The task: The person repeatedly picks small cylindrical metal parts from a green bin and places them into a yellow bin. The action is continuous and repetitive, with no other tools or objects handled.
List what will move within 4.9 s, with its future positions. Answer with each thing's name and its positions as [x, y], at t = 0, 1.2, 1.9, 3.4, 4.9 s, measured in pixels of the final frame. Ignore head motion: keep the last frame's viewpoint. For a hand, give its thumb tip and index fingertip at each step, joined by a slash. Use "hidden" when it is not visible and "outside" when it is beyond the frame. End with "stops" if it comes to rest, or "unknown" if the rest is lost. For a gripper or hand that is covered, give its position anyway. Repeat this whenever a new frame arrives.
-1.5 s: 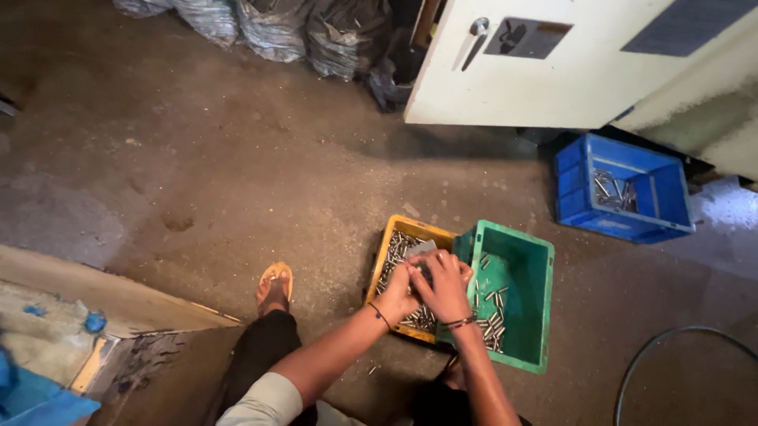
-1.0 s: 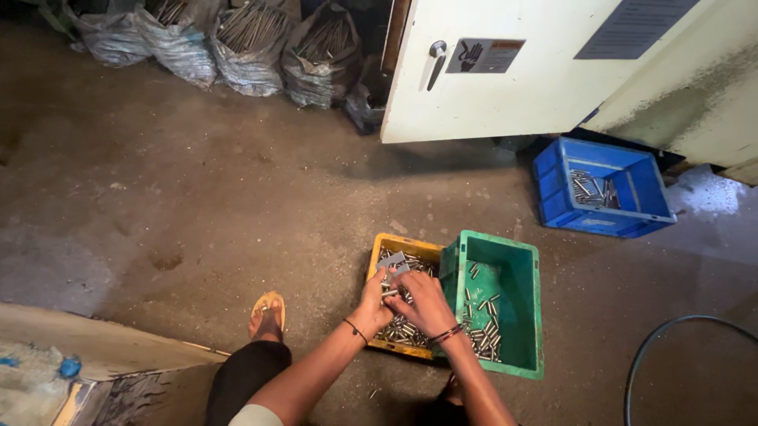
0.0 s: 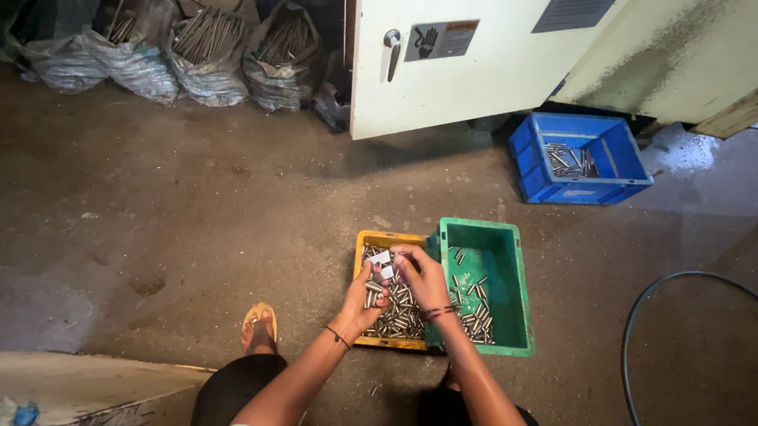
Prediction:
slotted grey metal gauge plate: [380, 264] [377, 256] [373, 255] [367, 255] [380, 259]
handful of steel pins: [375, 292] [371, 283] [371, 286] [364, 281] [375, 289]
left hand: [367, 262]/[377, 272] [363, 252]/[373, 262] [357, 254]/[372, 263] [351, 251]/[366, 259] [364, 254]/[375, 265]
right hand: [398, 261]/[394, 253] [404, 256]/[397, 264] [388, 269]/[388, 264] [392, 270]/[385, 263] [387, 275]/[391, 268]

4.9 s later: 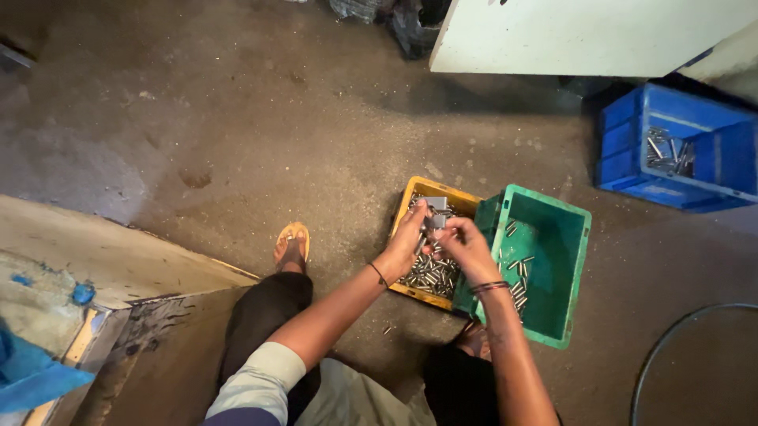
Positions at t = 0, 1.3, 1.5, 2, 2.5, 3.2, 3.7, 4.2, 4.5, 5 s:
slotted grey metal gauge plate: [436, 212] [443, 222] [434, 215] [415, 206] [414, 196] [420, 205] [433, 225] [433, 225] [439, 229] [422, 217]
handful of steel pins: [423, 241] [426, 249] [423, 244] [413, 234] [411, 225] [417, 231] [425, 248] [424, 248] [422, 244] [418, 238]
left hand: [420, 202]/[428, 217] [432, 207]/[445, 228] [420, 203]/[433, 218] [398, 198]/[411, 212] [398, 188]/[410, 201] [407, 199]/[425, 212] [421, 202]/[437, 226] [420, 199]/[435, 224] [432, 203]/[448, 231] [405, 198]/[422, 217]
right hand: [441, 231]/[446, 224] [458, 220]/[447, 221] [473, 214]/[459, 224] [379, 283]/[394, 272] [403, 278]/[407, 268] [421, 244]/[430, 228] [453, 227]/[444, 223] [450, 228]/[444, 225] [450, 225]/[445, 227] [428, 243]/[440, 232]

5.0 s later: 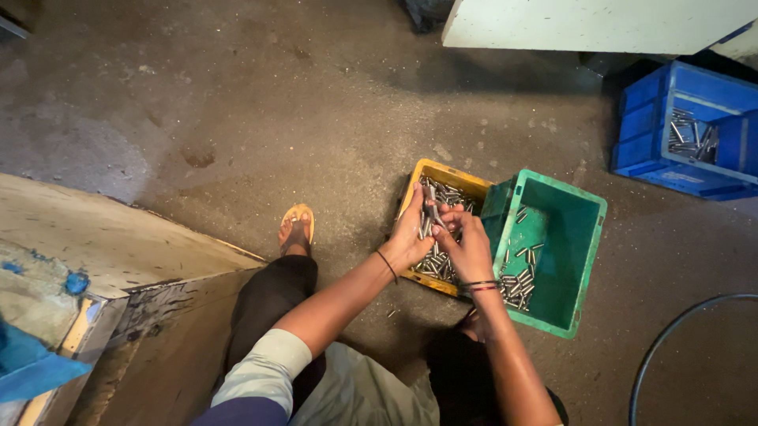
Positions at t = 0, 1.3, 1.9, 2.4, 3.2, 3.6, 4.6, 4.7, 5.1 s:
slotted grey metal gauge plate: [430, 204] [442, 215] [437, 214] [438, 221] [428, 207] stops
left hand: [413, 183]/[430, 203] [431, 188]/[445, 211] [425, 189]/[453, 206] [428, 193]/[444, 214] [415, 189]/[451, 204] [413, 190]/[437, 212] [420, 189]/[441, 211] [419, 187]/[441, 211] [418, 185]/[452, 205]
right hand: [436, 230]/[448, 219] [470, 218]/[463, 211] [459, 222]/[452, 214] [454, 225]/[448, 216] [434, 235]/[447, 227] [434, 235]/[437, 221] [441, 226]/[447, 227] [434, 230]/[446, 223] [455, 220]/[444, 222]

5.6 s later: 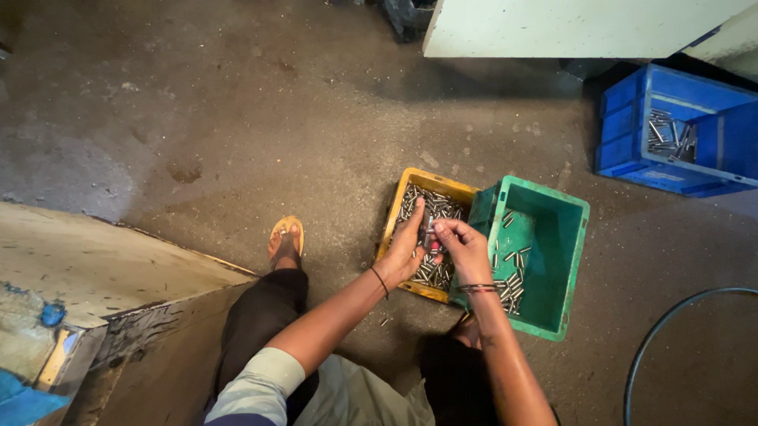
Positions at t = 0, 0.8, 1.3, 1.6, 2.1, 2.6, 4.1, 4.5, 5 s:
slotted grey metal gauge plate: [428, 227] [423, 220] [428, 224] [427, 222] [422, 221] [413, 213] [420, 213] [426, 222] [429, 220]
left hand: [418, 202]/[433, 223] [412, 198]/[445, 216] [416, 198]/[434, 218] [411, 200]/[431, 215] [406, 200]/[430, 210] [395, 197]/[427, 210] [403, 197]/[424, 206] [412, 196]/[428, 215] [417, 199]/[440, 221]
right hand: [439, 227]/[432, 225] [433, 234]/[428, 239] [437, 232]/[433, 224] [448, 229]/[441, 227] [445, 237]/[444, 228] [425, 247]/[417, 235] [439, 234]/[432, 228] [442, 228]/[436, 220] [461, 225]/[450, 225]

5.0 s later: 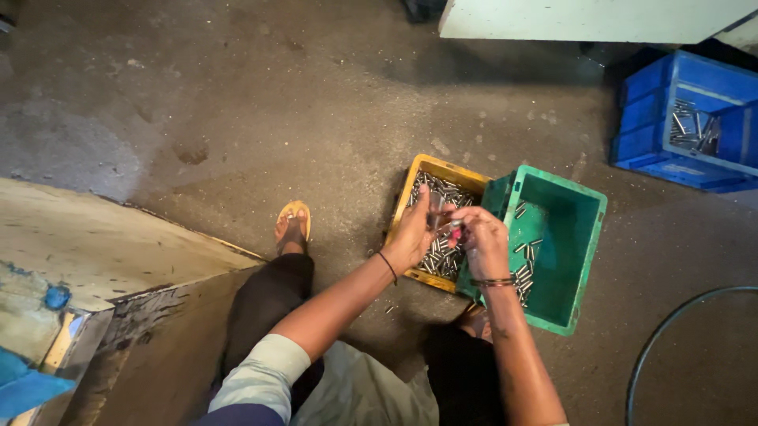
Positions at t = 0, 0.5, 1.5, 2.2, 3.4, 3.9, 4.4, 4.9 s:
slotted grey metal gauge plate: [435, 209] [439, 192] [432, 217] [432, 234] [444, 224] [449, 225] stops
left hand: [423, 189]/[446, 211] [436, 197]/[447, 200] [420, 197]/[441, 213] [441, 235]/[436, 236] [435, 224]/[443, 226] [439, 222]/[448, 226] stops
right hand: [467, 215]/[457, 215] [429, 225]/[437, 216] [450, 228]/[443, 224] [505, 220]/[517, 204] [489, 213]/[493, 199] [484, 268]/[481, 254] [479, 277]/[489, 254] [479, 278]/[494, 248]

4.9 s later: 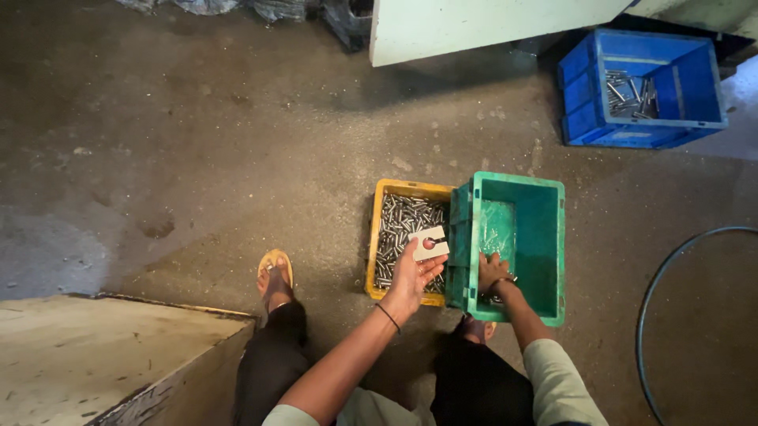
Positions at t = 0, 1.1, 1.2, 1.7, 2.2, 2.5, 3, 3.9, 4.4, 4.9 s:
slotted grey metal gauge plate: [429, 243] [433, 244] [432, 244] [430, 244] [433, 219] [428, 216] [428, 225] [433, 244] [435, 242] [427, 233]
handful of steel pins: hidden [491, 250] [503, 252] [525, 253] [482, 249] [416, 285] [404, 290] [401, 319] [400, 322] [396, 313]
left hand: [414, 240]/[430, 244] [417, 239]/[427, 249] [418, 239]/[428, 249] [415, 239]/[426, 249] [416, 230]/[433, 228] [412, 227]/[428, 225] [411, 226]/[426, 231] [415, 232]/[427, 249] [416, 230]/[428, 246] [409, 227]/[421, 240]
right hand: [467, 284]/[476, 251] [474, 253]/[476, 246] [490, 250]/[495, 245] [531, 238]/[521, 238] [516, 216]/[495, 218] [487, 235]/[456, 236] [499, 234]/[472, 235] [454, 249]/[451, 239] [457, 237]/[446, 237] [435, 255]/[433, 256]

